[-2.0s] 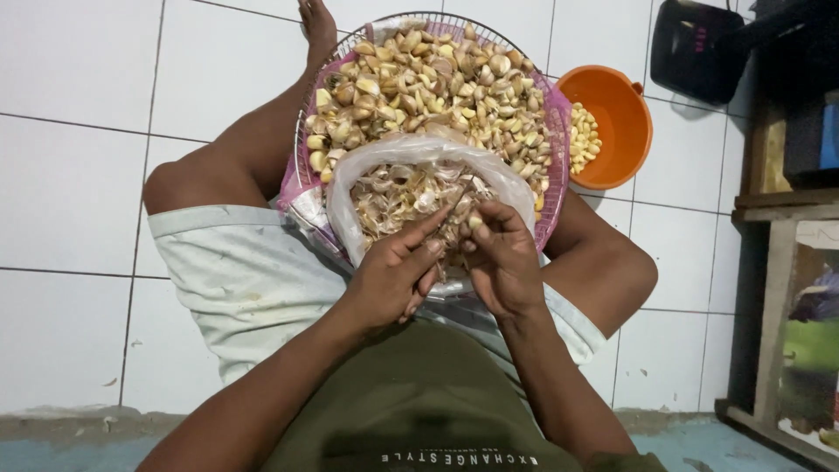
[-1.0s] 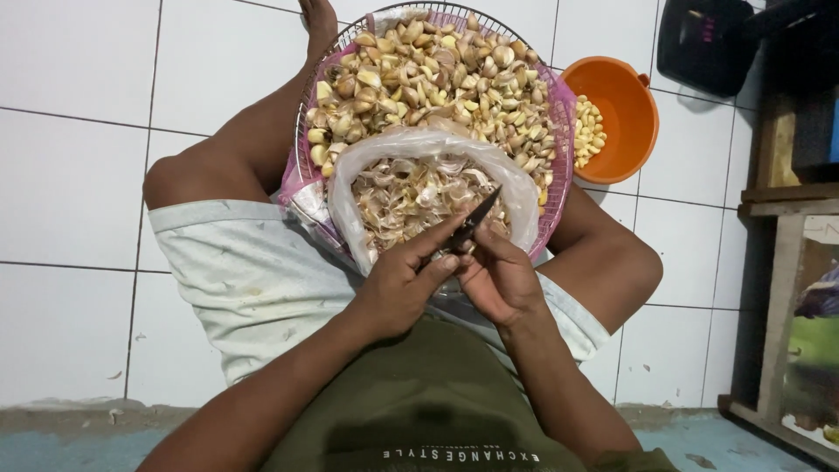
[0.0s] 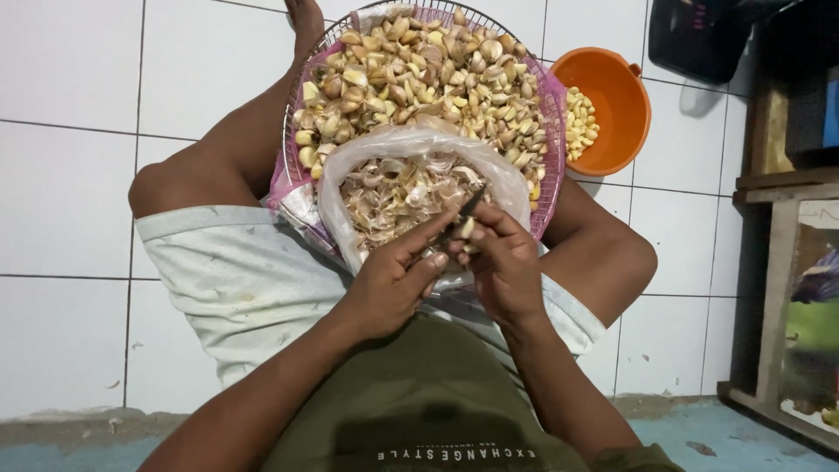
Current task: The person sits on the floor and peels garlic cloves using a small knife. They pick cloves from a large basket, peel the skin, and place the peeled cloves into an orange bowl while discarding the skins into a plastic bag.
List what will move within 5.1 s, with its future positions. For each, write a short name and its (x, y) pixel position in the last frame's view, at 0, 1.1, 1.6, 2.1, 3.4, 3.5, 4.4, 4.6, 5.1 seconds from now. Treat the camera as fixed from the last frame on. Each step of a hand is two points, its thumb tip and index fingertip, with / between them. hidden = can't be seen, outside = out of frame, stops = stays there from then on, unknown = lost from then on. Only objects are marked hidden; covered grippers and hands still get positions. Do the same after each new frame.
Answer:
small black knife: (459, 220) (428, 209) (463, 226) (460, 231) (461, 229) (459, 227) (429, 209) (463, 236) (449, 223)
garlic clove: hidden hidden (468, 181) (490, 220) hidden hidden (459, 227) (458, 223) (457, 230)
left hand: (441, 251)/(453, 199) (423, 240)/(435, 187) (450, 251)/(453, 190) (440, 257)/(450, 215) (437, 251)/(451, 211) (440, 249)/(455, 209) (415, 236)/(423, 190) (443, 262)/(451, 214) (435, 246)/(448, 208)
right hand: (472, 234)/(470, 206) (436, 75)/(436, 72) (476, 184)/(469, 162) (468, 219)/(462, 211) (473, 221)/(461, 202) (474, 222)/(461, 203) (459, 239)/(462, 219) (466, 237)/(468, 218) (456, 236)/(454, 216)

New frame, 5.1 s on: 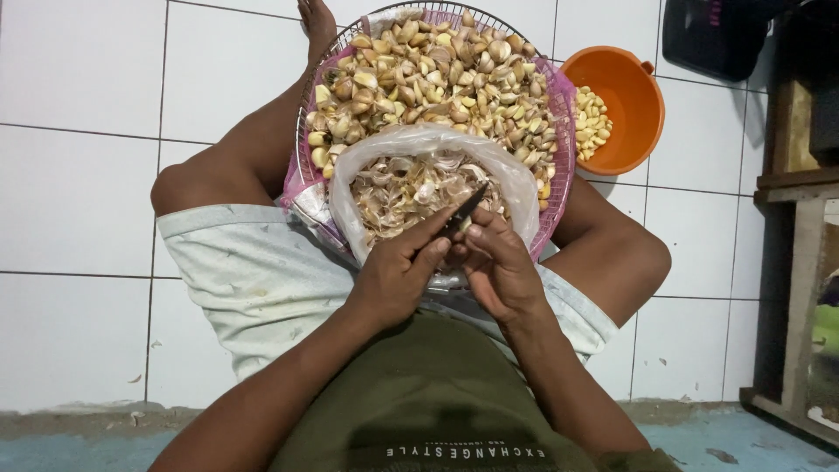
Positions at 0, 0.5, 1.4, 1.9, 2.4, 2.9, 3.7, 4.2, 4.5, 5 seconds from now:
small black knife: (458, 218) (463, 224) (456, 206) (448, 209) (445, 209) (442, 193) (447, 210) (464, 233) (445, 203) (439, 188)
garlic clove: hidden hidden hidden hidden hidden (499, 108) (467, 217) (475, 210) (470, 215) hidden
left hand: (444, 240)/(456, 203) (449, 247)/(457, 198) (444, 236)/(463, 194) (436, 232)/(450, 189) (429, 232)/(448, 194) (428, 220)/(438, 172) (436, 230)/(451, 192) (452, 256)/(456, 206) (431, 233)/(440, 191) (430, 224)/(436, 179)
right hand: (465, 232)/(463, 212) (469, 233)/(473, 222) (465, 238)/(491, 188) (520, 85)/(519, 76) (431, 93)/(431, 87) (509, 115)/(503, 93) (474, 218)/(470, 194) (483, 212)/(479, 204) (471, 217)/(473, 206) (441, 73)/(441, 74)

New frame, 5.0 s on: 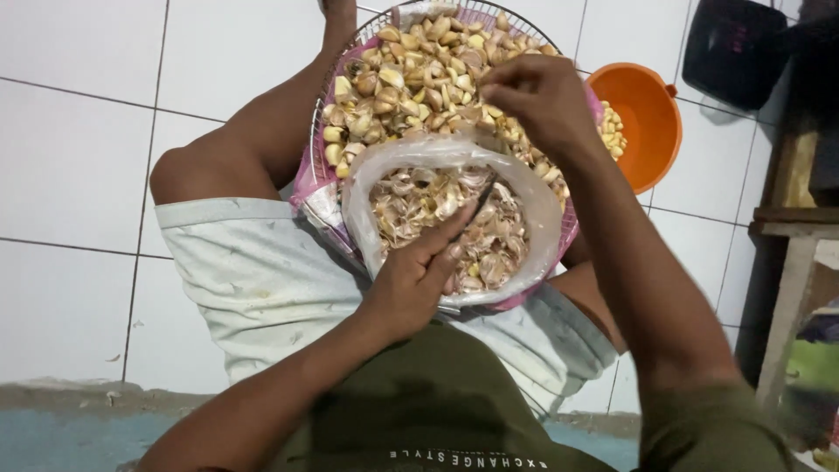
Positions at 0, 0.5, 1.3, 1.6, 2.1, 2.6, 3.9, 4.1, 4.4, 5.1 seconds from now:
small black knife: (472, 214) (454, 219) (499, 255) (466, 222) (502, 269) (490, 250) (502, 265) (505, 264) (493, 236) (477, 219)
garlic clove: hidden hidden (517, 238) (490, 246) (503, 239) (496, 247) (501, 244) (502, 243) (496, 241) (550, 160)
left hand: (458, 251)/(470, 204) (454, 248)/(451, 192) (478, 281)/(492, 232) (457, 254)/(465, 207) (485, 294)/(496, 232) (472, 276)/(484, 237) (480, 280)/(490, 224) (489, 289)/(500, 221) (474, 271)/(485, 219) (457, 249)/(463, 191)
right hand: (483, 89)/(482, 89) (465, 97)/(462, 90) (498, 236)/(491, 223) (499, 250)/(489, 236) (503, 251)/(505, 230) (498, 246)/(499, 226) (502, 251)/(506, 240) (509, 248)/(512, 237) (503, 246)/(508, 238) (561, 133)/(535, 128)

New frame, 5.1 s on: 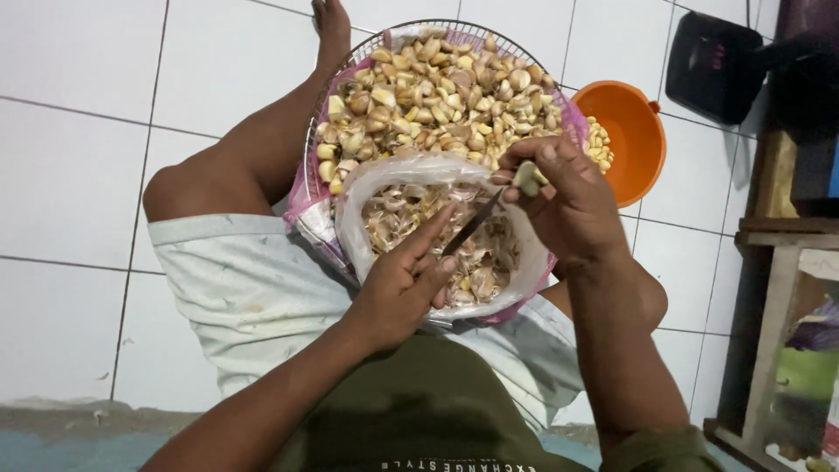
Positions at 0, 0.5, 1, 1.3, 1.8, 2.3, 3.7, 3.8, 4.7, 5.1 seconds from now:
small black knife: (464, 233) (452, 221) (474, 249) (479, 252) (456, 248) (439, 229) (451, 246) (463, 259) (488, 275) (469, 247)
garlic clove: (535, 176) (502, 235) (668, 145) hidden hidden hidden hidden hidden hidden hidden
garlic clove: hidden hidden hidden hidden (489, 126) (532, 198) hidden hidden (475, 290) (483, 279)
left hand: (445, 262)/(450, 206) (439, 251)/(452, 205) (457, 282)/(472, 234) (460, 280)/(476, 242) (447, 286)/(459, 236) (433, 262)/(438, 216) (442, 272)/(445, 216) (453, 281)/(461, 224) (470, 304)/(480, 260) (459, 277)/(463, 225)
right hand: (545, 149)/(520, 145) (508, 236)/(500, 207) (676, 130)/(692, 113) (520, 124)/(517, 100) (494, 139)/(491, 127) (548, 177)/(549, 165) (466, 282)/(457, 276) (472, 280)/(481, 266) (484, 289)/(466, 262) (480, 283)/(480, 260)

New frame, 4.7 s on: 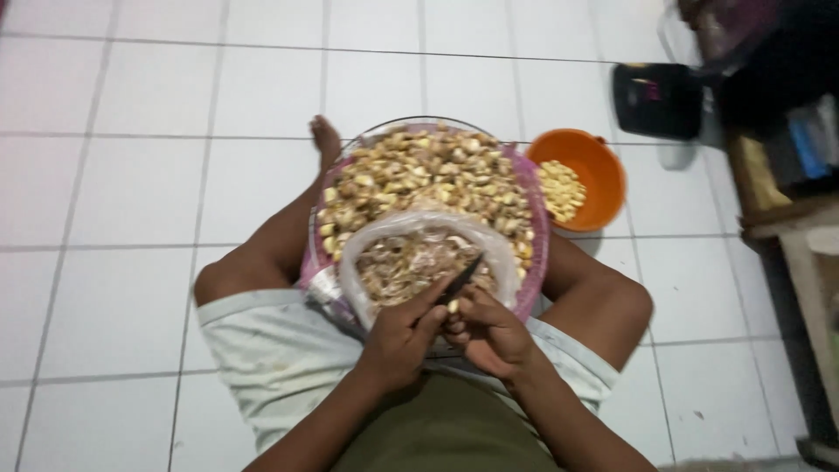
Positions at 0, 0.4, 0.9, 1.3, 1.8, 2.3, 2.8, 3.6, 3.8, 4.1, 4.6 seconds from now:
small black knife: (454, 287) (435, 268) (462, 290) (429, 265) (444, 273) (440, 273) (441, 274) (423, 265) (440, 275) (442, 282) (446, 271)
garlic clove: (454, 307) (455, 294) (454, 286) (452, 281) (455, 289) (501, 223) hidden hidden hidden hidden hidden
left hand: (442, 311)/(447, 278) (428, 291)/(428, 253) (443, 312)/(452, 274) (422, 289)/(427, 256) (428, 295)/(439, 269) (430, 293)/(436, 258) (429, 301)/(436, 264) (414, 288)/(413, 240) (431, 291)/(429, 239) (434, 299)/(432, 263) (434, 293)/(438, 263)
right hand: (459, 302)/(442, 286) (451, 297)/(450, 280) (464, 288)/(461, 271) (458, 289)/(455, 268) (457, 294)/(465, 267) (504, 218)/(495, 203) (421, 153)/(426, 163) (456, 229)/(454, 214) (452, 275)/(451, 252) (448, 285)/(456, 276) (480, 284)/(453, 282)

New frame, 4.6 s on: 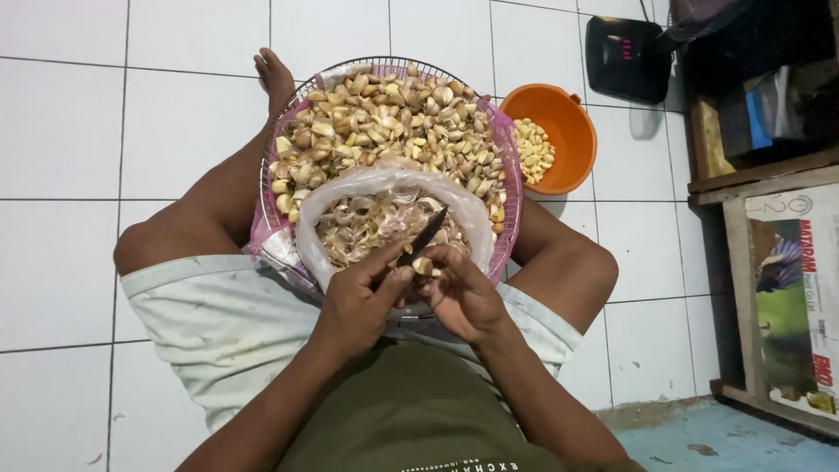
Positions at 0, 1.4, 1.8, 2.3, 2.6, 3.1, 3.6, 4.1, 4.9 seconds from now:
small black knife: (419, 241) (428, 257) (410, 245) (393, 238) (405, 246) (395, 241) (389, 230) (422, 250) (436, 267)
garlic clove: (422, 266) (442, 259) (432, 257) (451, 254) hidden hidden hidden hidden hidden
garlic clove: hidden hidden hidden hidden hidden hidden (435, 212) (451, 244) (440, 251)
left hand: (407, 266)/(411, 232) (412, 280)/(421, 242) (393, 268)/(403, 231) (381, 264)/(389, 227) (393, 271)/(396, 229) (379, 266)/(384, 226) (377, 254)/(383, 208) (409, 275)/(416, 233) (421, 291)/(425, 254)
right hand: (453, 254)/(425, 251) (438, 260)/(440, 237) (438, 260)/(433, 247) (464, 246)/(459, 239) (482, 134)/(481, 139) (373, 151)/(367, 138) (436, 199)/(430, 191) (425, 252)/(423, 237) (441, 251)/(433, 240)

